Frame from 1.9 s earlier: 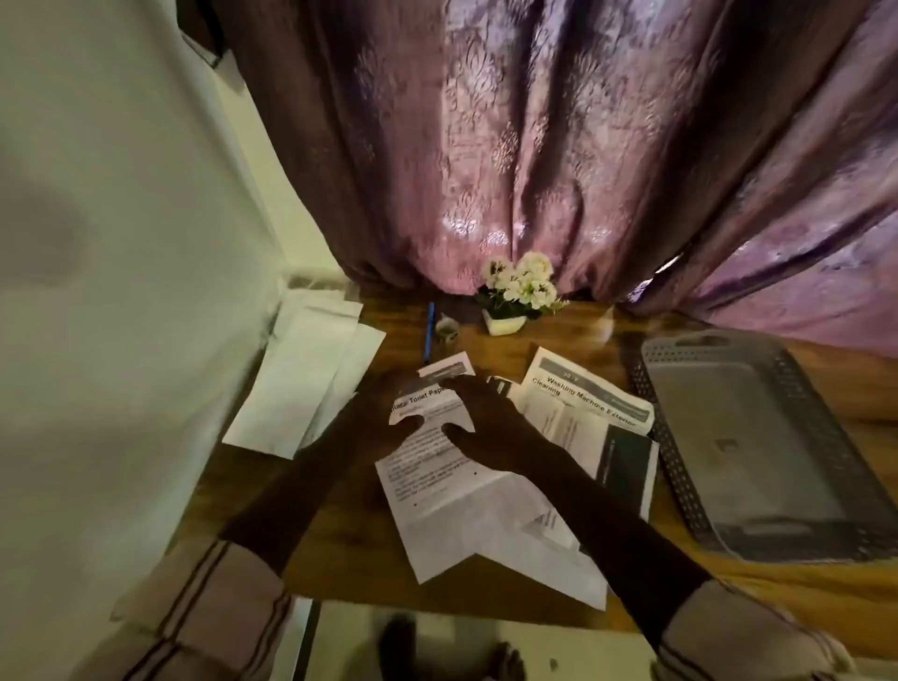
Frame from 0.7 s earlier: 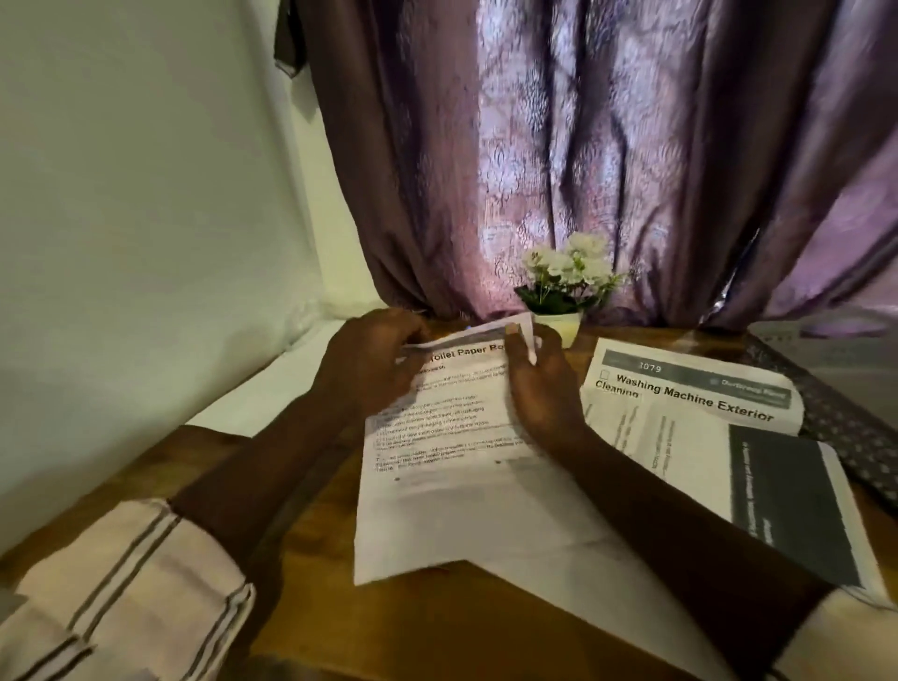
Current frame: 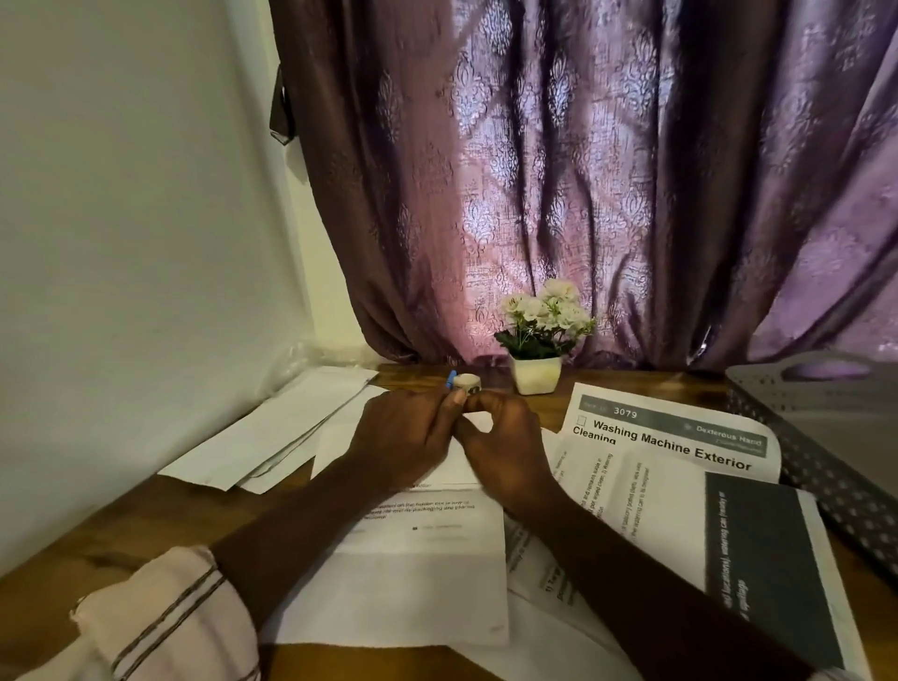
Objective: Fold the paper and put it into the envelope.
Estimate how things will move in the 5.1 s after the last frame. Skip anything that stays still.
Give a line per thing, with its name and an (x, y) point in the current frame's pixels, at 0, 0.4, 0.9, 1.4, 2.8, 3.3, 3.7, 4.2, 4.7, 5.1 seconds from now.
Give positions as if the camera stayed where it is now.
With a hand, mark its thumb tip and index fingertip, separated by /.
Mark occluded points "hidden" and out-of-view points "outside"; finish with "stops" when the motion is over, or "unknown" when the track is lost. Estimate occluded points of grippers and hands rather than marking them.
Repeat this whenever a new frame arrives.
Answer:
white printed sheet (toilet paper instructions): (407, 527) (388, 494) (375, 491) (415, 452) (425, 499) (401, 471) (383, 485) (372, 482) (386, 483) (371, 491)
white envelope with yellow flap strip: (267, 425) (267, 425) (267, 425) (267, 425) (267, 425) (267, 425) (267, 425) (304, 402) (313, 405) (408, 365)
left hand: (456, 391)/(457, 395) (404, 375)/(387, 401) (414, 382)/(383, 394) (424, 408)/(419, 394) (441, 469)/(436, 424) (400, 431)/(417, 413) (429, 474)/(444, 440) (322, 428)/(289, 411) (297, 419)/(295, 416) (330, 374)/(327, 372)
right hand: (447, 410)/(447, 402) (475, 394)/(472, 394) (474, 406)/(474, 396) (507, 375)/(502, 380) (451, 468)/(493, 455) (466, 439)/(443, 405) (410, 487)/(420, 448) (407, 493)/(442, 448) (406, 486)/(440, 456) (520, 353)/(468, 389)

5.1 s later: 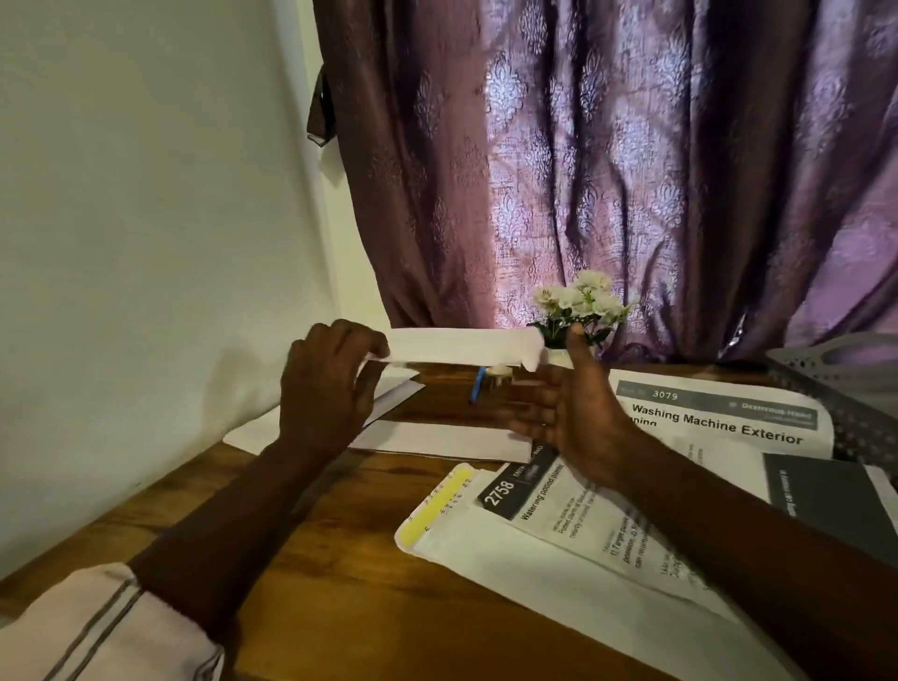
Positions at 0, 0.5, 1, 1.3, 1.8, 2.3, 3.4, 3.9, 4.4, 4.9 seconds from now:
white printed sheet (toilet paper instructions): (438, 440) (438, 440) (438, 440) (438, 440) (414, 408) (396, 384) (405, 425) (414, 431) (430, 424) (435, 423)
white envelope with yellow flap strip: (449, 347) (478, 348) (454, 388) (458, 483) (514, 476) (617, 461) (624, 456) (615, 450) (587, 455) (584, 449)
left hand: (380, 348)/(374, 350) (458, 409)/(457, 382) (428, 404)/(441, 364) (470, 448)/(483, 432) (453, 426)/(442, 422) (391, 367)/(389, 367) (450, 409)/(443, 412) (449, 413)/(445, 405) (476, 422)/(471, 392) (490, 400)/(474, 375)
right hand: (564, 330)/(508, 370) (555, 356)/(538, 291) (467, 426)/(470, 379) (428, 485)/(428, 433) (467, 475)/(489, 432) (471, 448)/(490, 411) (482, 424)/(485, 365) (487, 447)/(509, 420) (469, 459)/(500, 394) (461, 456)/(497, 377)

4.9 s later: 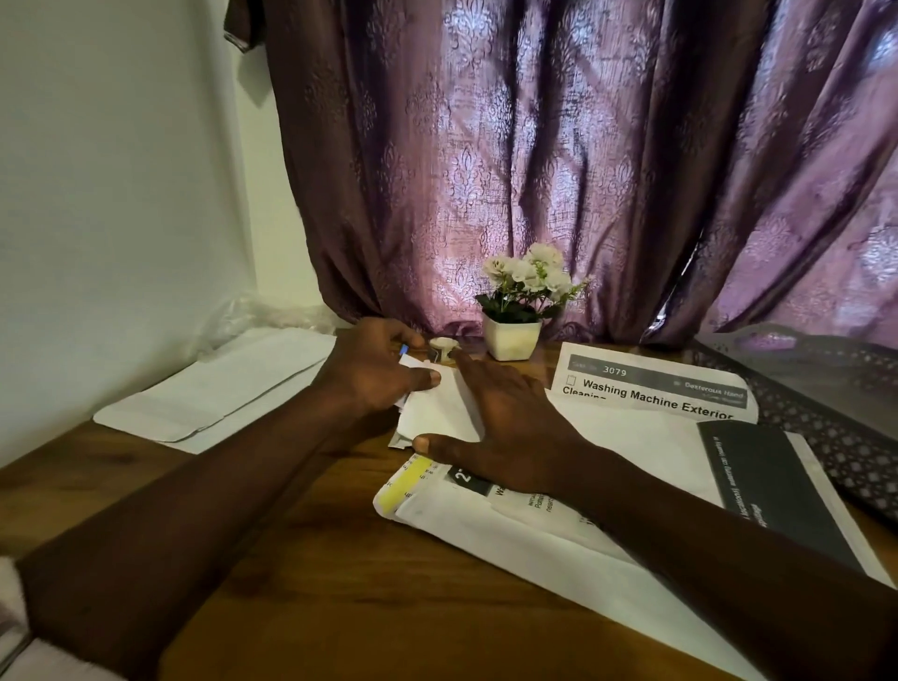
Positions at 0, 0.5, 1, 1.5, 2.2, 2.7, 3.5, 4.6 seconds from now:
white envelope with yellow flap strip: (554, 428) (482, 411) (475, 420) (494, 421) (461, 404) (467, 408) (468, 415) (493, 431)
left hand: (444, 374)/(426, 346) (421, 390)/(422, 360) (419, 363)/(425, 354) (414, 396)/(410, 376) (389, 385)/(400, 369) (405, 356)/(431, 348) (384, 375)/(390, 359) (402, 414)/(411, 378)
right hand: (417, 437)/(452, 350) (422, 446)/(449, 344) (424, 441)/(442, 359) (426, 444)/(446, 376) (422, 440)/(440, 341) (423, 447)/(440, 347) (425, 445)/(435, 365) (444, 416)/(472, 396)

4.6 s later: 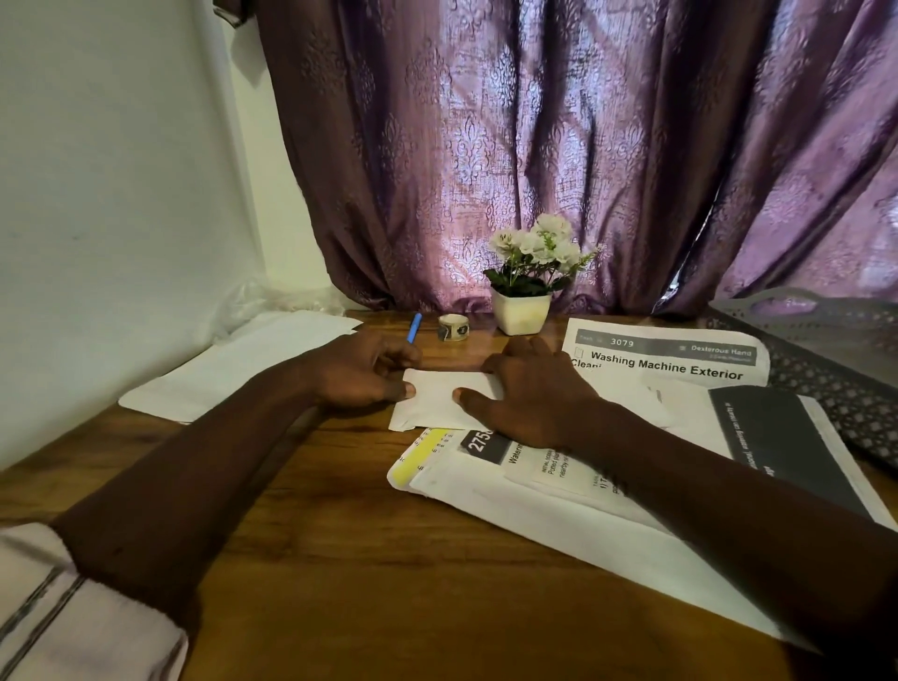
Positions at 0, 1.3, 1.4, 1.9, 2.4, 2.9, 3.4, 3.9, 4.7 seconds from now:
white envelope with yellow flap strip: (505, 400) (427, 352) (432, 384) (463, 389) (471, 392) (469, 388) (458, 392) stops
small roll of stickers: (453, 327) (453, 327) (453, 327) (453, 327) (453, 327) (475, 313) (477, 366) (487, 382) (472, 328)
small sticker: hidden hidden hidden hidden hidden hidden hidden (522, 331) (505, 346)
left hand: (414, 390)/(422, 355) (394, 356)/(380, 343) (404, 352)/(386, 362) (447, 401)/(437, 364) (452, 341)/(447, 315) (485, 328)/(460, 332) (462, 386)/(470, 374) (469, 391)/(478, 381) (478, 301)/(468, 316)
right hand: (457, 391)/(484, 372) (461, 367)/(450, 344) (442, 400)/(428, 381) (456, 403)/(483, 361) (469, 396)/(507, 358) (486, 364)/(506, 334) (490, 359)/(491, 311) (519, 329)/(514, 328) (515, 353)/(506, 335)

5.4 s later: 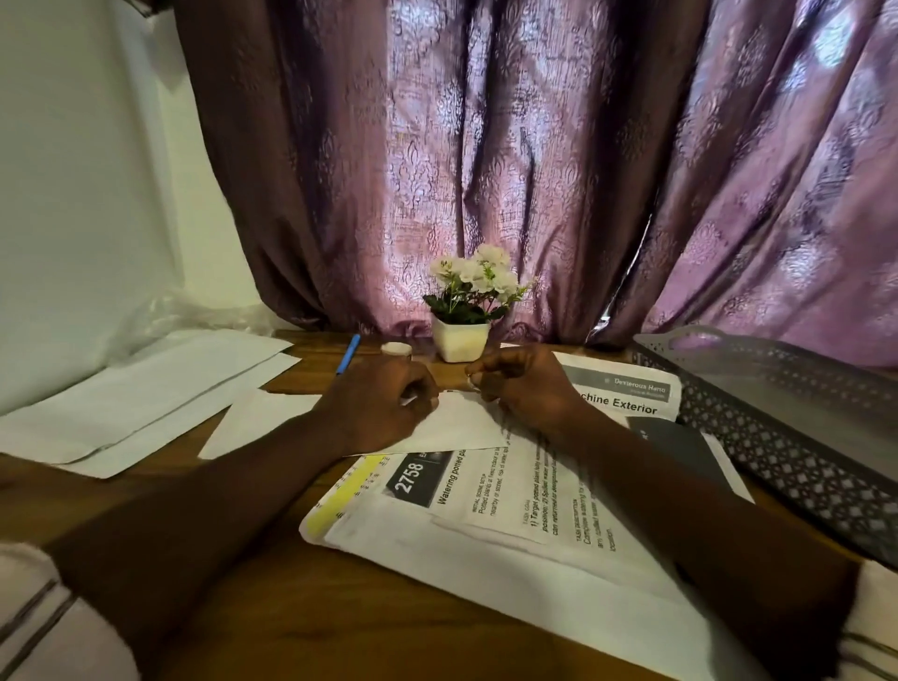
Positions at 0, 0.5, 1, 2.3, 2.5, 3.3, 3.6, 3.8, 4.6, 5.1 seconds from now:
white envelope with yellow flap strip: (379, 423) (379, 423) (379, 423) (379, 423) (379, 423) (379, 423) (379, 423) (371, 423) (535, 294) (847, 429)
small sticker: (474, 379) (451, 394) (450, 400) (447, 399) (451, 403) (452, 397) hidden hidden hidden hidden
left hand: (437, 397)/(435, 395) (438, 398)/(435, 395) (438, 398)/(436, 396) (439, 402)/(434, 397) (439, 402)/(434, 400) (437, 399)/(433, 398) (412, 383)/(421, 379) (435, 389)/(432, 377) (542, 466)/(544, 411) (538, 502)/(532, 461)
right hand: (476, 385)/(474, 379) (455, 395)/(458, 387) (452, 402)/(463, 390) (444, 402)/(467, 401) (447, 408)/(471, 409) (460, 388)/(460, 383) (418, 405)/(456, 413) (425, 411)/(454, 403) (663, 310)/(672, 300) outside

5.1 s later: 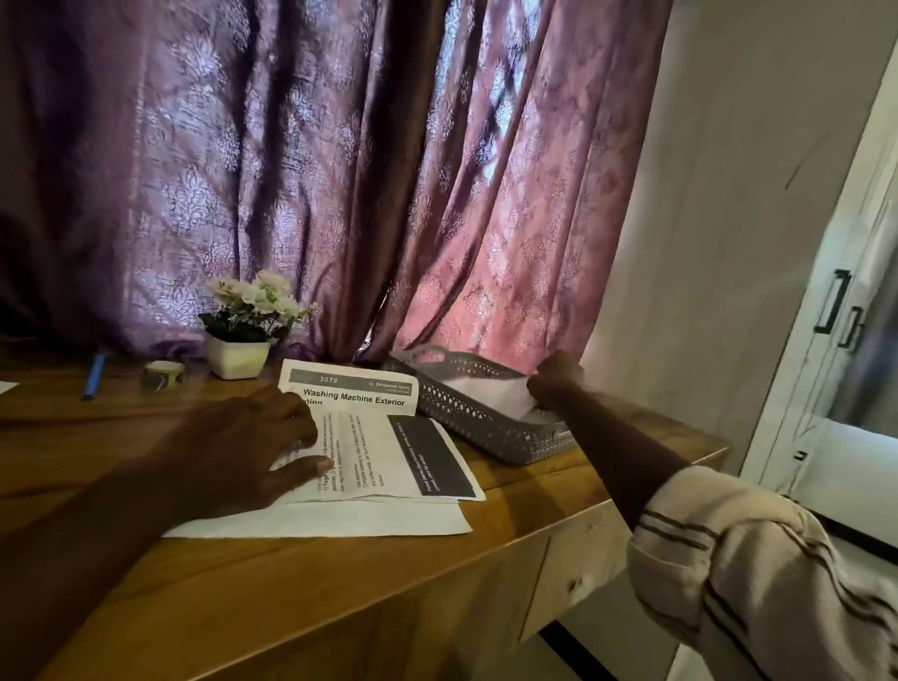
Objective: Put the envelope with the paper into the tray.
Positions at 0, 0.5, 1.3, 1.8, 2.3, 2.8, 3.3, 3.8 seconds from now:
white envelope with yellow flap strip: (494, 396) (485, 392) (464, 382) stops
printed sheet with dark band (2758, watering plants): (358, 454) (354, 453) (297, 460) (209, 474) (174, 492) (194, 467) (185, 433) (217, 431)
left hand: (327, 462)/(319, 444) (305, 434)/(287, 439) (210, 408)/(193, 385) (195, 410)/(209, 380) (226, 375)/(215, 392) (158, 340)/(103, 378) (196, 382)/(174, 359) (248, 415)/(236, 355)
right hand: (538, 386)/(543, 374) (402, 361)/(400, 352) (299, 371)/(305, 362) (271, 392)/(268, 380) (239, 395)/(242, 386) (263, 386)/(260, 370) (271, 381)/(262, 383) (267, 386)/(262, 364)

